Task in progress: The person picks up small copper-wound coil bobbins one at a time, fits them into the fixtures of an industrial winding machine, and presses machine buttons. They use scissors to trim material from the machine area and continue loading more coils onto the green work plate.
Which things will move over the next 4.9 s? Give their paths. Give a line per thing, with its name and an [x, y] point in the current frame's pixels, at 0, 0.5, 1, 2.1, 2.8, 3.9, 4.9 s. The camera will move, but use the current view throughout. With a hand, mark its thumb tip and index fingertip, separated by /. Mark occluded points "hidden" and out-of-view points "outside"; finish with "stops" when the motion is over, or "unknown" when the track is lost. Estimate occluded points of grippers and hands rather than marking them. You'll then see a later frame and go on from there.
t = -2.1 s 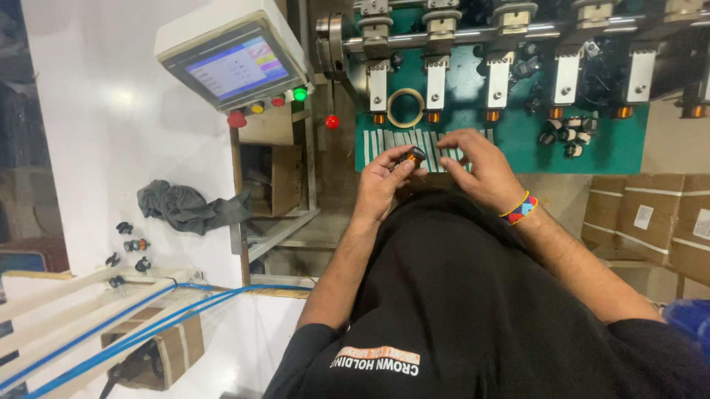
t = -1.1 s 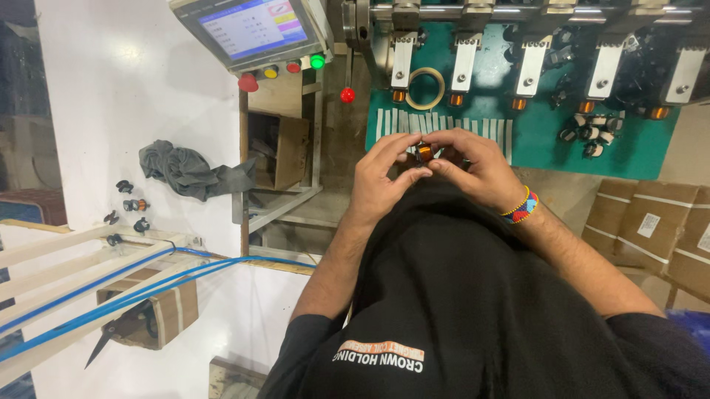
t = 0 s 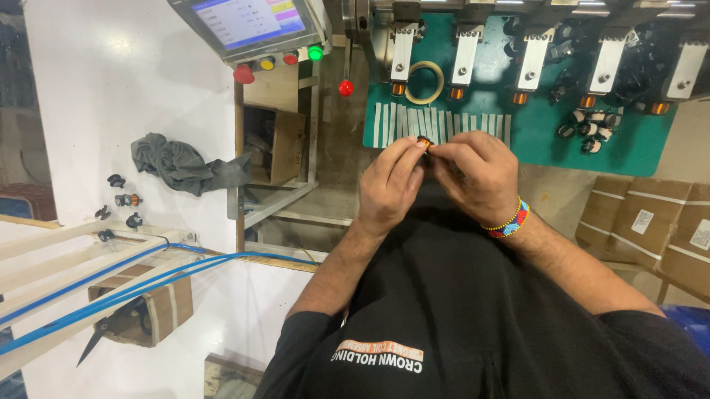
copper-wound coil bobbin: [425, 144] [418, 142] [438, 149] [436, 141] [441, 138] [426, 132] [424, 126]
left hand: [421, 164]/[421, 144] [424, 159]/[411, 139] [428, 166]/[434, 158] [438, 157]/[427, 131] [439, 155]/[425, 116] [419, 144]/[425, 113] [418, 137]/[424, 118]
right hand: [435, 158]/[439, 147] [444, 158]/[445, 140] [450, 151]/[441, 139] [452, 141]/[451, 136] [458, 134]/[457, 131] [456, 157]/[453, 164] [428, 181]/[430, 186]

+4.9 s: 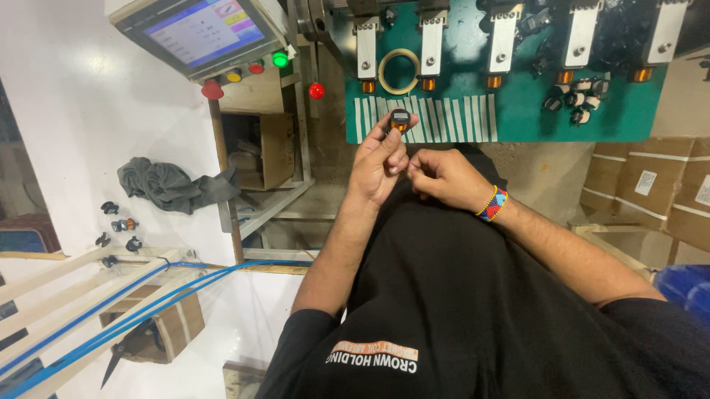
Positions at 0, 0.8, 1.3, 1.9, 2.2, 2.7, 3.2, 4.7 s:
copper-wound coil bobbin: [399, 120] [405, 121] [423, 127] [396, 144] [407, 146] [411, 150] [443, 150] hidden
white tape strip: [493, 117] [495, 118] [441, 156] [406, 155] [412, 149] [413, 154] hidden hidden
left hand: [394, 132]/[399, 111] [409, 134]/[399, 112] [422, 145]/[412, 107] [402, 154]/[399, 132] [393, 151]/[405, 141] [410, 162]/[407, 122] [441, 161]/[440, 116] [528, 133]/[520, 129]
right hand: [410, 176]/[413, 180] [489, 103]/[489, 100] [436, 143]/[434, 123] [423, 171]/[426, 170] [426, 145]/[423, 140] [431, 139]/[432, 130] [453, 145]/[457, 143] [611, 41]/[624, 14]

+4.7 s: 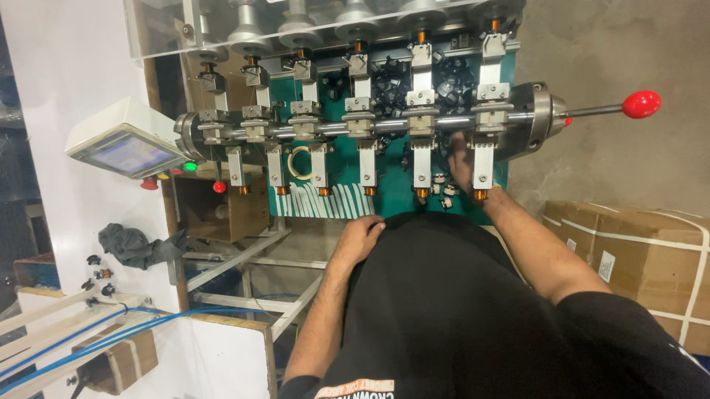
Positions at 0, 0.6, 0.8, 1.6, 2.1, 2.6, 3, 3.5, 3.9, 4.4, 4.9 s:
black-handled scissors: hidden [643, 155] [583, 74] [556, 174] [550, 183] [548, 195] [550, 206] [550, 196] [526, 196] [536, 216] [527, 218]
left hand: [383, 224]/[383, 219] [464, 80]/[456, 78] [495, 57]/[477, 68] [470, 52]/[461, 50] [468, 63]/[456, 67] [488, 23]/[477, 27] [522, 77]/[520, 64] [523, 71]/[523, 59] [496, 74]/[493, 62] [505, 42]/[497, 38] [530, 62]/[526, 55]
right hand: [448, 152]/[450, 135] [639, 189]/[643, 123] [590, 99]/[602, 43] [580, 192]/[559, 153] [573, 200]/[559, 164] [566, 214]/[551, 176] [567, 227]/[553, 188] [571, 218]/[561, 180] [547, 219]/[538, 180] [549, 238]/[542, 198] [542, 242]/[534, 201]

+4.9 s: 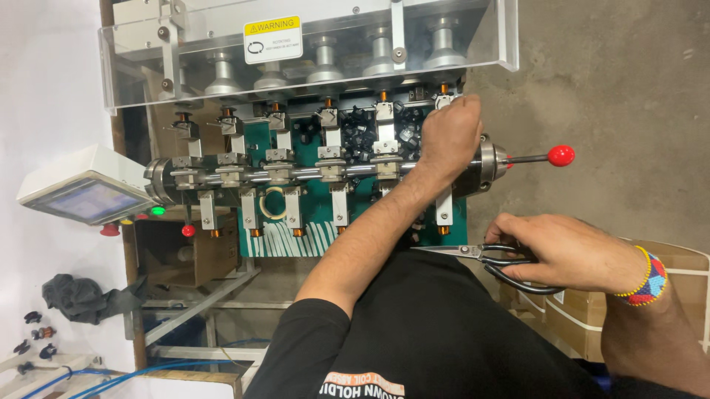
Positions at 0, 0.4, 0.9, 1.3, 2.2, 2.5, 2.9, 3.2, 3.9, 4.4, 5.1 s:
black-handled scissors: [486, 255] [467, 173] [419, 170] [444, 230] [438, 233] [389, 173] [361, 161] [372, 205] [302, 161] [321, 211] [256, 179]
left hand: [477, 119]/[473, 114] [381, 119]/[375, 120] [367, 110]/[358, 111] [411, 122]/[403, 117] [402, 126]/[394, 128] [306, 125]/[302, 130] [325, 126]/[319, 130] [340, 132]/[334, 131] [276, 132]/[270, 136] [300, 142]/[295, 143] [231, 136]/[229, 137]
right hand: [501, 276]/[491, 239] [478, 207]/[484, 156] [429, 187]/[427, 155] [457, 247]/[445, 213] [450, 253]/[449, 215] [398, 200]/[405, 157] [369, 181]/[372, 149] [381, 221]/[379, 187] [314, 180]/[314, 148] [329, 227]/[325, 191] [264, 190]/[265, 163]

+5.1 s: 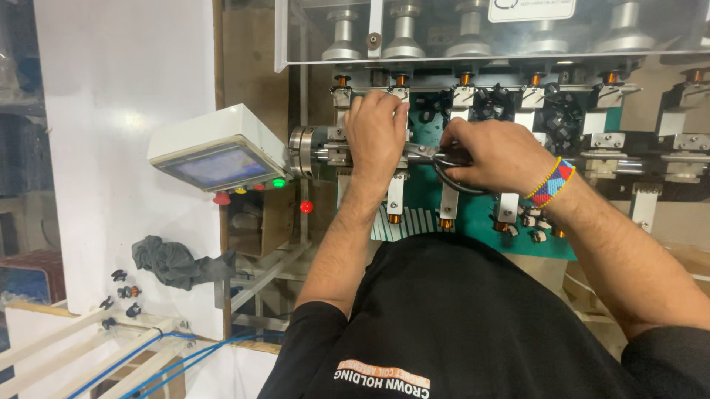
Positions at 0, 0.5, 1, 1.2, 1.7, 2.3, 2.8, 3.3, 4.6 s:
black-handled scissors: [436, 158] [455, 210] [463, 221] [465, 223] [476, 229] [482, 235] [477, 239] [476, 241] [407, 213]
left hand: [407, 106]/[401, 107] [404, 92]/[398, 89] [400, 85]/[394, 84] [398, 83]/[392, 82] [407, 79]/[401, 78] [384, 116]/[382, 110] [380, 105]/[373, 103] [415, 112]/[408, 106] [338, 107]/[335, 104]
right hand: [448, 171]/[450, 140] [473, 225]/[461, 191] [477, 235]/[469, 203] [482, 240]/[474, 207] [489, 244]/[481, 213] [497, 251]/[490, 222] [490, 255]/[483, 225] [488, 257]/[482, 226] [423, 230]/[417, 198]

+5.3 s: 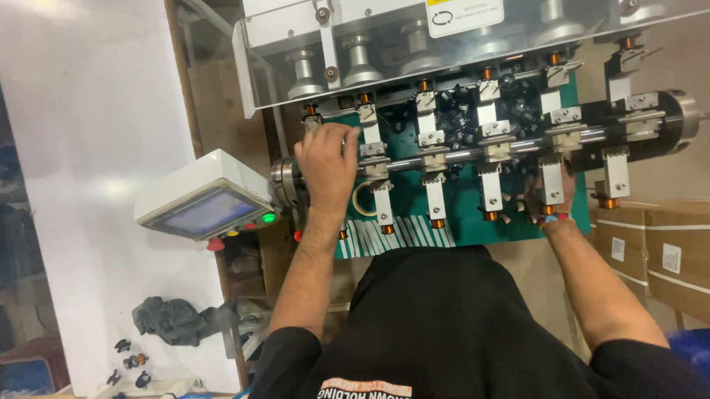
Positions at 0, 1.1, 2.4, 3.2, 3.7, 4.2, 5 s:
copper-wound coil bobbin: [608, 203] [608, 203] [517, 281] [435, 269] [410, 261] [419, 270] [412, 274]
white tape strip: [448, 232] [448, 232] [448, 232] [448, 232] [448, 232] [441, 267] [424, 277]
left hand: [360, 131]/[353, 130] [589, 184]/[603, 173] [505, 294]/[515, 271] [433, 277]/[434, 257] [411, 267]/[402, 250] [422, 274]/[411, 258] [411, 278]/[413, 259]
right hand: [526, 176]/[536, 165] [580, 248]/[578, 237] [510, 253]/[517, 284] [443, 292]/[443, 294] [451, 225]/[450, 210] [449, 265]/[446, 260] [442, 292]/[443, 290]

